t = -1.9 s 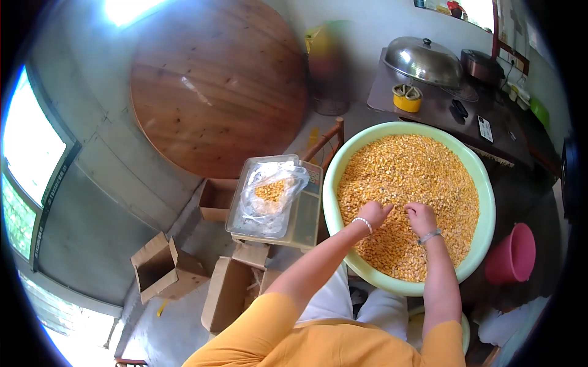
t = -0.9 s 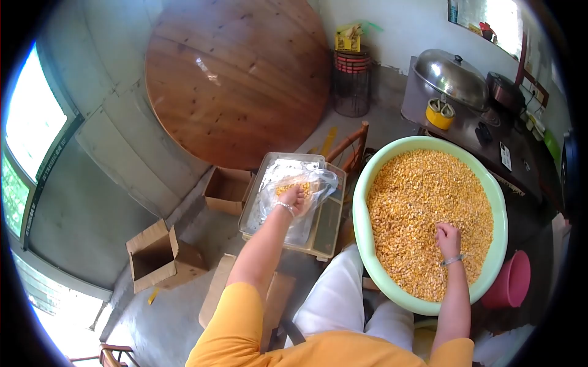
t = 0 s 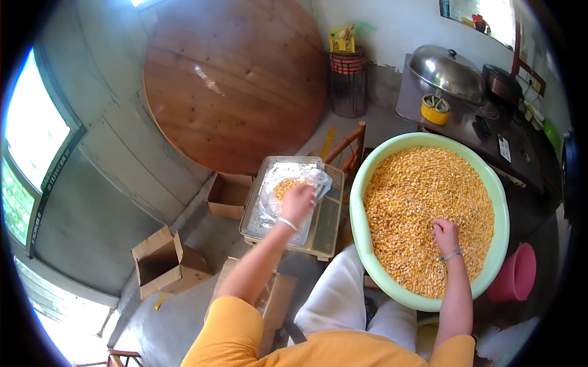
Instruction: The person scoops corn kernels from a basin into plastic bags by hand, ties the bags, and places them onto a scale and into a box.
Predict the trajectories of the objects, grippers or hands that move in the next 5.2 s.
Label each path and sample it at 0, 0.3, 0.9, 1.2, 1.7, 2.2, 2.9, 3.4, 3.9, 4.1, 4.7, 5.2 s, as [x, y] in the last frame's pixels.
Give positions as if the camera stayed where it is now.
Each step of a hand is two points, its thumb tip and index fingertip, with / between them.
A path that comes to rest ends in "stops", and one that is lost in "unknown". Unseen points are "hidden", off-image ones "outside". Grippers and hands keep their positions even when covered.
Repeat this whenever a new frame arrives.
clear plastic bag of corn kernels: [288, 191] [288, 191] [288, 191] [288, 191] [288, 191] [298, 188] [330, 168] [429, 247] [431, 249] [436, 252] [427, 260] [434, 260]
left hand: [313, 191]/[314, 192] [416, 261]/[409, 261] [415, 262]/[411, 257] [415, 260]/[413, 257] [274, 221]/[272, 227] [303, 178]/[303, 190] [342, 109]/[336, 117] [452, 208]/[450, 210] [466, 221]/[466, 220] [471, 222]/[474, 217] [459, 208]/[459, 207] [449, 232]/[450, 226]
right hand: [435, 225]/[432, 224] [435, 229]/[432, 228] [429, 236]/[427, 237] [429, 238]/[426, 238] [428, 235]/[426, 235] [429, 232]/[427, 232] [437, 226]/[433, 225] [442, 227]/[448, 211] [444, 228]/[440, 230] [447, 239]/[442, 241] [428, 239]/[425, 239] [450, 235]/[445, 242]

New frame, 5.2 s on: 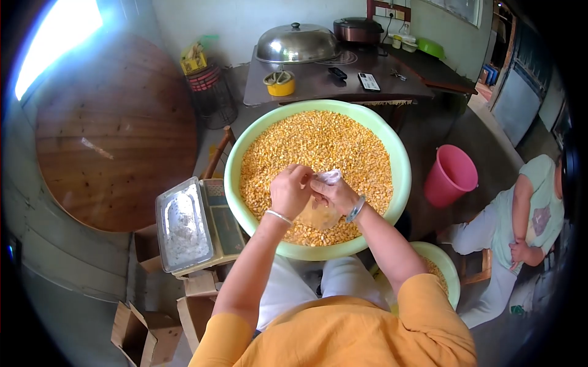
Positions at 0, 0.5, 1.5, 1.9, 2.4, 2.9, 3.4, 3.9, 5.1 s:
clear plastic bag of corn kernels: [319, 209] [322, 200] [308, 205] [307, 202] [308, 202] [315, 202] [318, 204] [289, 190] [217, 333]
left hand: [312, 179]/[309, 174] [319, 192]/[308, 175] [302, 183]/[308, 175] [293, 176]/[293, 174] [286, 172]/[287, 171] [298, 202]/[296, 197] [317, 191]/[312, 191] [283, 171]/[282, 174] [207, 334]/[207, 333]
right hand: [311, 181]/[312, 189] [322, 167]/[316, 175] [311, 186]/[308, 182] [310, 184]/[308, 180] [315, 176]/[314, 178] [314, 171]/[315, 175] [313, 167]/[309, 167] [328, 172]/[325, 177] [337, 179]/[334, 177]

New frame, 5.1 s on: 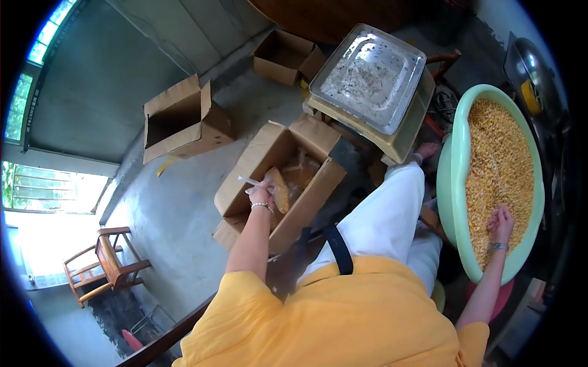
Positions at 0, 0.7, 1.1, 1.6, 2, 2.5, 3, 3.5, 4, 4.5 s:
clear plastic bag: hidden hidden hidden hidden hidden hidden hidden [428, 319] [485, 331] [489, 304]
left hand: [266, 181]/[266, 180] [285, 190]/[282, 198] [292, 185]/[294, 184] [440, 185]/[445, 180] [483, 264]/[488, 269] [484, 262]/[488, 267] [482, 263]/[486, 267] [483, 265]/[487, 269] [479, 317]/[504, 305] [506, 276]/[500, 281]
right hand: [499, 209]/[499, 204] [501, 210]/[500, 207] [490, 214]/[485, 215] [491, 314]/[491, 313] [415, 327]/[417, 322] [422, 319]/[422, 319] [416, 303]/[411, 307] [442, 330]/[441, 329] [484, 344]/[483, 343] [507, 323]/[511, 318]

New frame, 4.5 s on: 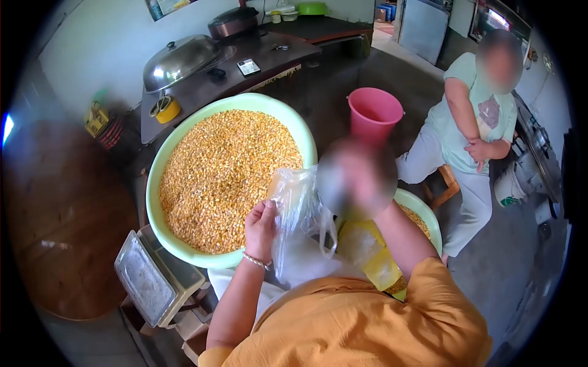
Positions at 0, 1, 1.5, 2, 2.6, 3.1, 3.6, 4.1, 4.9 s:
clear plastic bag: [299, 220] [280, 202] [287, 200] [250, 203] [215, 207] [205, 194] [212, 207] [206, 207] [205, 207]
left hand: [268, 200]/[275, 207] [252, 188]/[262, 194] [264, 204]/[240, 175] [212, 211]/[216, 205] [190, 214]/[187, 211] [210, 216]/[211, 208] [207, 219]/[193, 210] [203, 215]/[194, 220] [211, 220]/[204, 207]
right hand: [344, 156]/[338, 150] [285, 203]/[277, 184] [289, 179]/[287, 175] [281, 184]/[279, 182] [227, 214]/[229, 210] [227, 224]/[232, 218] [225, 206]/[225, 207] [212, 209]/[214, 205] [217, 208]/[210, 198]

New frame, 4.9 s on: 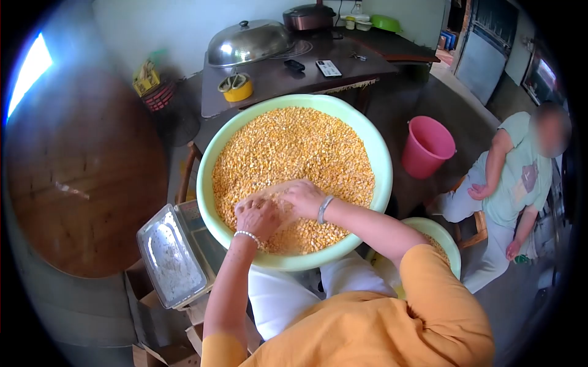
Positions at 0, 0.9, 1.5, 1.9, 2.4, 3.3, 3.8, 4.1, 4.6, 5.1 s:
clear plastic bag: [273, 204] [273, 206] [274, 206] [272, 207] [284, 198] [269, 201] [271, 202] [271, 200] [268, 204] [265, 205]
left hand: [276, 218]/[270, 203] [273, 220]/[276, 208] [254, 223]/[245, 210] [250, 219]/[247, 218] [255, 216]/[247, 215] [234, 210]/[230, 196] [236, 211]/[230, 198] [234, 207]/[231, 193] [247, 225]/[241, 224] [246, 223]/[233, 203]
right hand: [286, 209]/[282, 196] [287, 212]/[277, 192] [329, 189]/[336, 184] [324, 170]/[333, 173] [252, 208]/[257, 207] [270, 228]/[252, 225] [287, 225]/[282, 223] [284, 226]/[284, 225] [279, 224]/[269, 223] [311, 192]/[314, 185]

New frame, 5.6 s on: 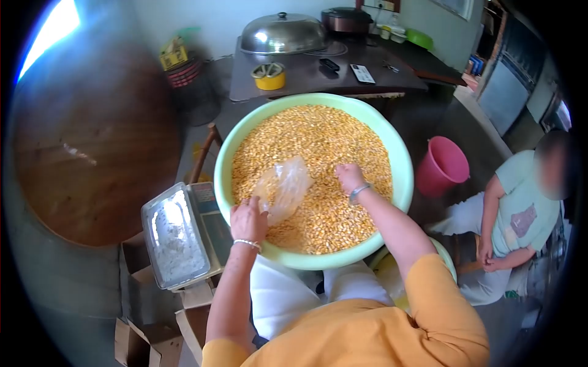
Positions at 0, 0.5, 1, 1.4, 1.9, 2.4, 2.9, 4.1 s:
clear plastic bag: [281, 189] [286, 185] [287, 191] [296, 197] [293, 198] [296, 191] stops
left hand: [263, 211]/[257, 200] [255, 203]/[252, 204] [253, 213]/[259, 189] [261, 214]/[265, 207] [266, 213]/[267, 207] [267, 213]/[266, 198] [273, 212]/[275, 203] [273, 211]/[272, 200]
right hand: [335, 164]/[335, 175] [258, 168]/[259, 178] [298, 198]/[288, 194] [309, 197]/[304, 184] [311, 187]/[306, 185] [327, 184]/[329, 181] [331, 174]/[333, 182] [318, 215]/[314, 219]

